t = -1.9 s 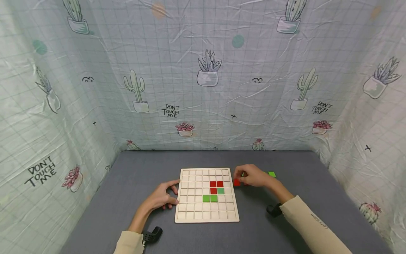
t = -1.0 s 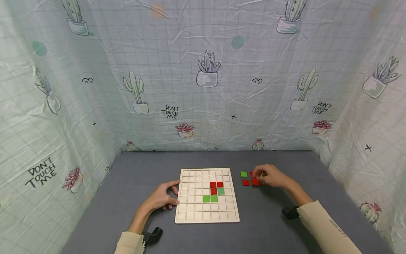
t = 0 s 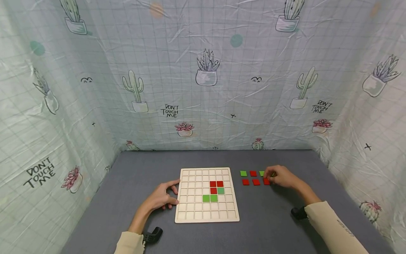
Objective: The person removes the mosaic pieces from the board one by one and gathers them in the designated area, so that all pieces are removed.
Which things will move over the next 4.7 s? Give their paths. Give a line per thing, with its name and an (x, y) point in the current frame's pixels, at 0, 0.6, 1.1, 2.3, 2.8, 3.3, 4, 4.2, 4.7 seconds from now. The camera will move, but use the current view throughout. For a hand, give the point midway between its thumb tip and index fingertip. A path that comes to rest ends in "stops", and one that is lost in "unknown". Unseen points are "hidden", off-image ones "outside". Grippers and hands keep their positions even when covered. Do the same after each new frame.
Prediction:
right hand: (266, 180) (266, 182) (266, 182) (258, 179) (244, 177) (228, 180) (209, 189) (206, 192) (204, 196)

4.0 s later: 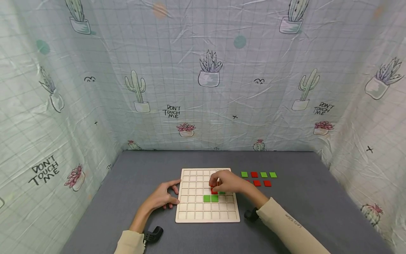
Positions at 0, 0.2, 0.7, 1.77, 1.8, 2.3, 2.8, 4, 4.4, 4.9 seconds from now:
green square mosaic tile: (207, 198) (207, 198) (207, 198) (207, 198) (207, 198) (207, 198) (206, 199) (207, 198) (211, 195) (219, 192)
right hand: (210, 190) (208, 193) (206, 197) (205, 200) (205, 200) (206, 200) (205, 197) (206, 196) (209, 193) (217, 190)

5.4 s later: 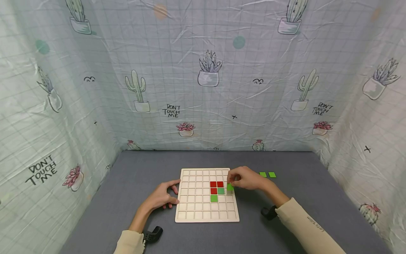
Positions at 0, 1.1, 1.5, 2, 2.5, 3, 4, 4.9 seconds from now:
green square mosaic tile: (230, 188) (253, 184) (263, 183) (272, 181) (277, 183) stops
right hand: (229, 186) (253, 182) (262, 181) (271, 179) (275, 181) stops

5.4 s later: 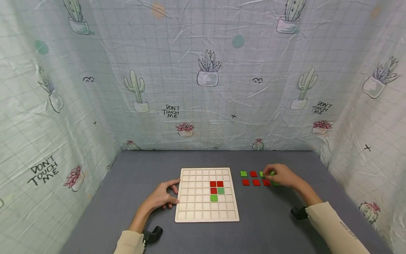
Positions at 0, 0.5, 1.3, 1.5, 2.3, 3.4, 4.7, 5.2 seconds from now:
right hand: (264, 178) (251, 175) (230, 177) (224, 178) (212, 184) stops

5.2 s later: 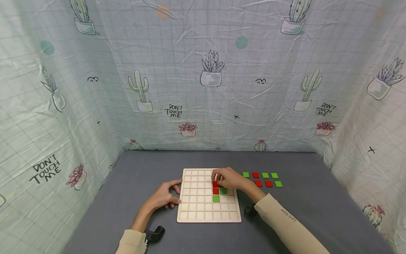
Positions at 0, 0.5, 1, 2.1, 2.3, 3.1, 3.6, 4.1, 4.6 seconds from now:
red square mosaic tile: (216, 184) (223, 181) (239, 184) (251, 193) stops
right hand: (214, 183) (222, 180) (238, 183) (250, 191) stops

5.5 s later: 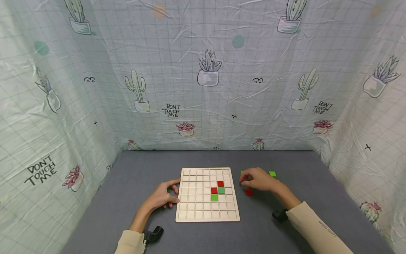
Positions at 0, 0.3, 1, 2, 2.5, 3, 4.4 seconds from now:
right hand: (240, 184) (233, 183) (218, 184) (211, 191) (211, 192) (211, 192) (214, 187)

